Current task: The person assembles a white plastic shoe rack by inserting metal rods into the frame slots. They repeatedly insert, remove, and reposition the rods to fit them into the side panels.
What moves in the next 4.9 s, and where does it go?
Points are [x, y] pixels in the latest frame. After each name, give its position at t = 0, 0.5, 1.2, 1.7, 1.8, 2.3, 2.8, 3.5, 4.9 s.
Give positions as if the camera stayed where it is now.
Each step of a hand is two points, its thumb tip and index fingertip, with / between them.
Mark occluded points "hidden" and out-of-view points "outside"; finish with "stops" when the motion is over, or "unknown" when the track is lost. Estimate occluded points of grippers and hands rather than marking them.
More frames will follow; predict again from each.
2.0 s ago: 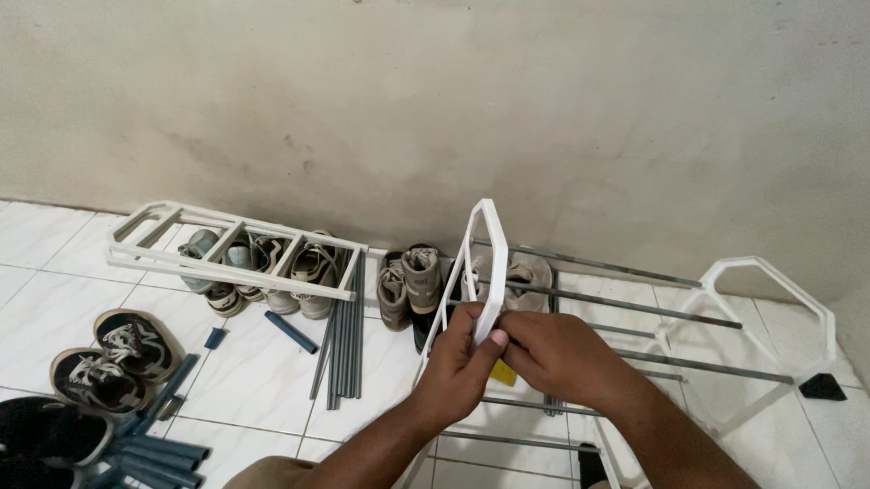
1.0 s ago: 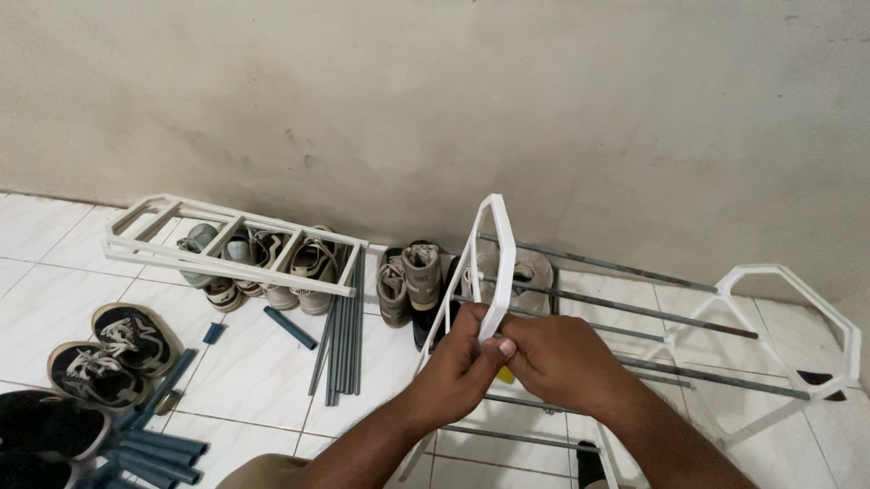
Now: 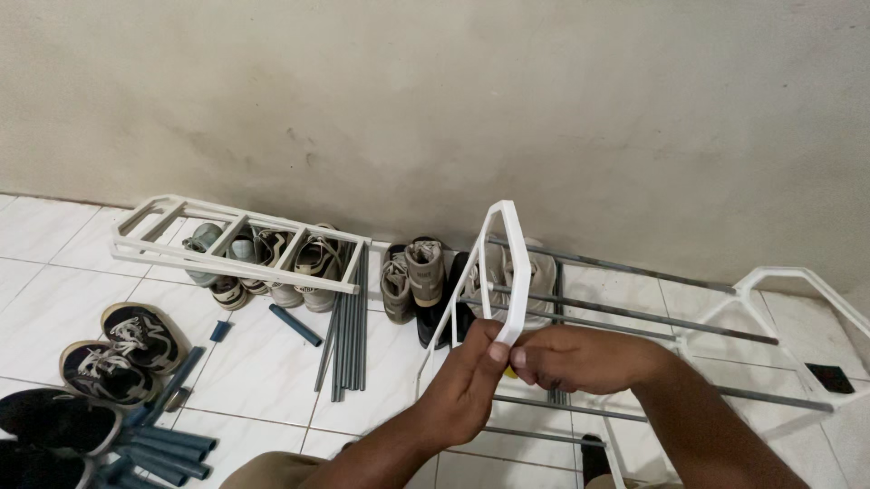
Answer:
white plastic shoe rack with metal rods: [636, 353] [644, 366] [583, 338] [587, 359] [584, 355] [562, 342] [580, 348] [577, 354] [552, 358]
gray metal rod: [672, 383] [684, 402] [625, 354] [615, 364] [611, 358] [593, 343] [611, 344] [603, 354] [574, 380]
left hand: [500, 346]/[516, 355] [494, 334]/[507, 339] [463, 316]/[477, 328] [450, 285]/[461, 300] [447, 280]/[457, 296] [449, 287]/[461, 300] [445, 282]/[459, 297] [440, 279]/[455, 294] [424, 271]/[431, 294]
right hand: [516, 357]/[536, 383] [511, 362]/[522, 358] [487, 328]/[513, 357] [466, 318]/[479, 317] [462, 315]/[479, 313] [459, 315]/[469, 319] [458, 309]/[468, 316] [453, 302]/[458, 316] [434, 349]/[467, 348]

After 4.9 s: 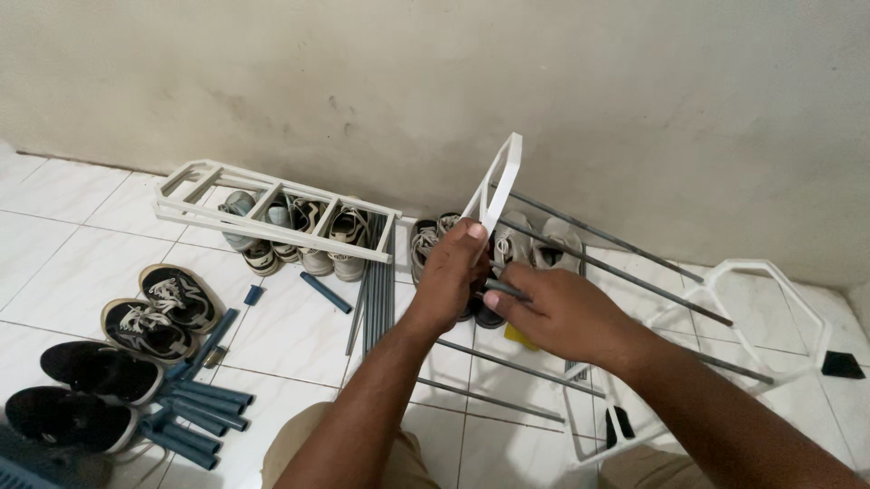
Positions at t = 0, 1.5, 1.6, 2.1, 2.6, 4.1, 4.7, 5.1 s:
white plastic shoe rack with metal rods: [605, 312] [581, 242] [581, 245] [644, 254] [695, 255] [617, 270] [624, 285] [617, 301]
gray metal rod: [628, 331] [610, 226] [610, 231] [656, 199] [624, 193] [568, 369] [570, 374] [571, 380]
left hand: [477, 228]/[481, 251] [390, 205]/[413, 227] [394, 208]/[416, 230] [438, 228]/[456, 233] [481, 258]/[457, 254] [520, 250]/[523, 238] [505, 245]/[514, 243] [499, 247]/[503, 245]
right hand: [489, 301]/[517, 304] [734, 234]/[699, 231] [766, 218]/[732, 213] [843, 132]/[811, 127] [723, 110]/[699, 100] [533, 283]/[519, 280] [530, 257]/[518, 287] [518, 258]/[519, 286]

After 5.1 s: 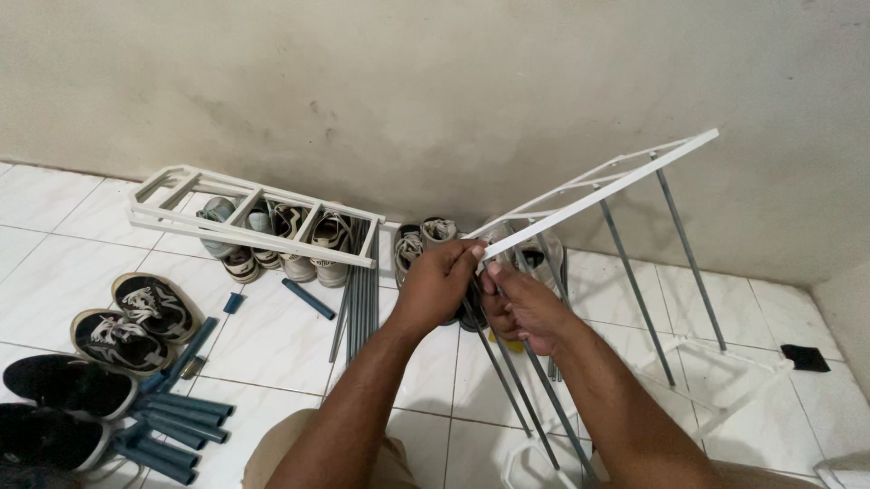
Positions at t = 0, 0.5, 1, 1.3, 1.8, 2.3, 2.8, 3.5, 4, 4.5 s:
white plastic shoe rack with metal rods: [591, 306] [587, 287] [576, 314] [556, 316] [529, 318] [555, 320] [548, 320] [599, 312] [588, 298] [580, 325]
gray metal rod: [548, 384] [543, 397] [543, 383] [543, 384] [554, 386] [554, 380] [543, 390] [567, 377] [576, 379] [561, 386]
left hand: [476, 253]/[481, 251] [473, 250]/[475, 246] [474, 255]/[479, 259] [475, 261]/[477, 261] [483, 271]/[480, 260] [485, 263]/[484, 260] [487, 265]/[483, 262] [480, 248]/[484, 245] [480, 251]/[477, 248] [484, 258]/[487, 260]
right hand: [495, 264]/[496, 292] [484, 279]/[493, 287] [489, 267]/[486, 287] [488, 271]/[486, 293] [497, 267]/[484, 285] [491, 260]/[488, 282] [496, 271]/[500, 283] [508, 253]/[505, 279] [501, 272]/[514, 281] [507, 256]/[502, 277]

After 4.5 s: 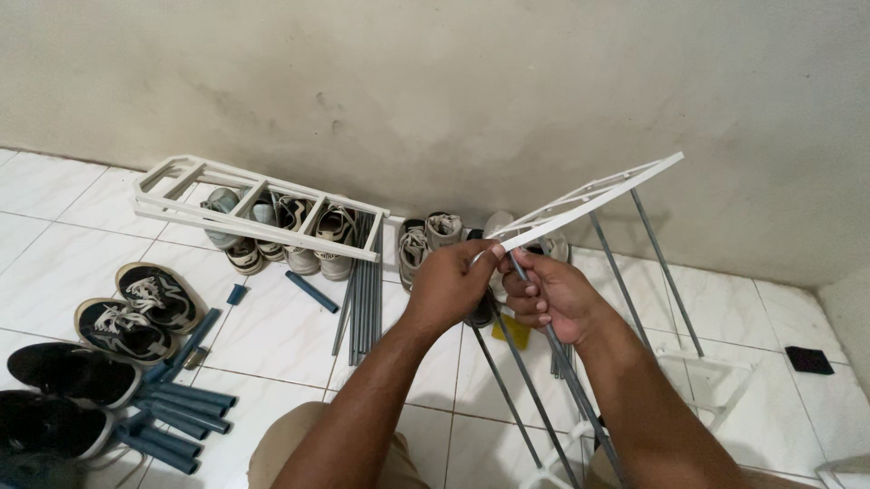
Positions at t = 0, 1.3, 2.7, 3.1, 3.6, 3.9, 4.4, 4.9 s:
white plastic shoe rack with metal rods: [591, 319] [576, 328] [588, 297] [602, 313] [593, 297] [610, 301] [604, 276] [571, 272]
gray metal rod: [571, 380] [571, 383] [573, 390] [579, 385] [576, 372] [589, 379] [591, 382] [639, 348]
left hand: [495, 250]/[497, 253] [504, 262]/[498, 253] [495, 252]/[487, 242] [493, 251]/[489, 242] [488, 247]/[484, 239] [489, 249]/[484, 239] [443, 215]/[442, 210] [409, 203]/[409, 198]
right hand: [517, 249]/[512, 270] [513, 259]/[497, 273] [506, 271]/[521, 285] [505, 260]/[504, 288] [506, 260]/[500, 285] [509, 267]/[524, 278] [520, 274]/[513, 300] [601, 226]/[591, 244]

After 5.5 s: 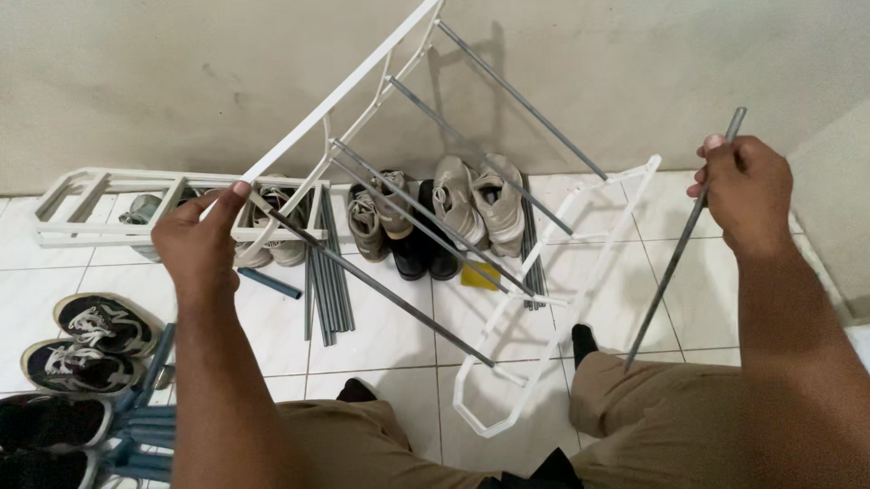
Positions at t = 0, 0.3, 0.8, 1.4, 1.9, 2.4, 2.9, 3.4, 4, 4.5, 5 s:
white plastic shoe rack with metal rods: [455, 217] [441, 219] [444, 221] [442, 230] [443, 233] [461, 236] [511, 230] [509, 190] [560, 190] [580, 178] [581, 167]
gray metal rod: [684, 240] [655, 223] [582, 229] [535, 254] [531, 245] [559, 250] stops
left hand: [243, 187]/[232, 195] [228, 193]/[226, 205] [232, 201]/[230, 215] [249, 215]/[246, 223] [249, 218]/[246, 225] [270, 213]/[265, 217] [297, 185]/[297, 185] [258, 186]/[264, 186] [346, 214]/[343, 206] [350, 229]/[349, 213] [360, 224]/[363, 213]
right hand: [715, 140]/[700, 157] [698, 184]/[689, 196] [609, 251]/[604, 251] [536, 298]/[538, 300] [537, 300]/[541, 302] [568, 267]/[572, 271] [660, 214]/[665, 218] unknown

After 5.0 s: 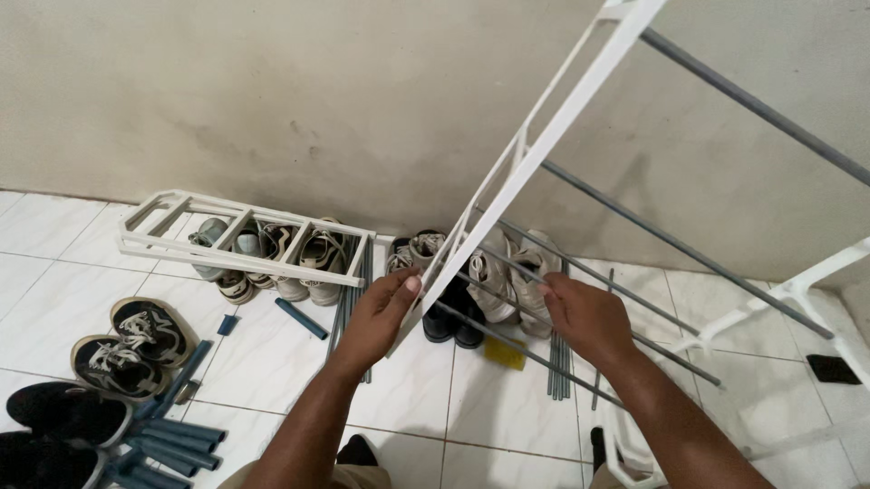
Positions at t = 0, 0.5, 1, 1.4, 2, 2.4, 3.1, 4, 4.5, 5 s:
white plastic shoe rack with metal rods: [632, 265] [610, 281] [607, 301] [626, 324] [636, 357] [634, 365] [632, 357] [637, 367] [639, 361] [636, 334]
left hand: [414, 283]/[417, 270] [418, 288]/[437, 263] [442, 305]/[451, 307] [464, 309]/[479, 309] [484, 329]/[500, 326] [485, 329]/[502, 328] [482, 328]/[498, 327] [479, 324]/[493, 321] [480, 319]/[492, 321] [472, 324]/[480, 325]
right hand: [543, 292]/[544, 284] [532, 319]/[542, 317] [529, 334]/[534, 331] [505, 346]/[499, 337] [490, 345]/[482, 338] [491, 349]/[487, 352] [488, 351]/[488, 353] [486, 345]/[479, 353] [491, 344]/[479, 347] [493, 350]/[490, 344]

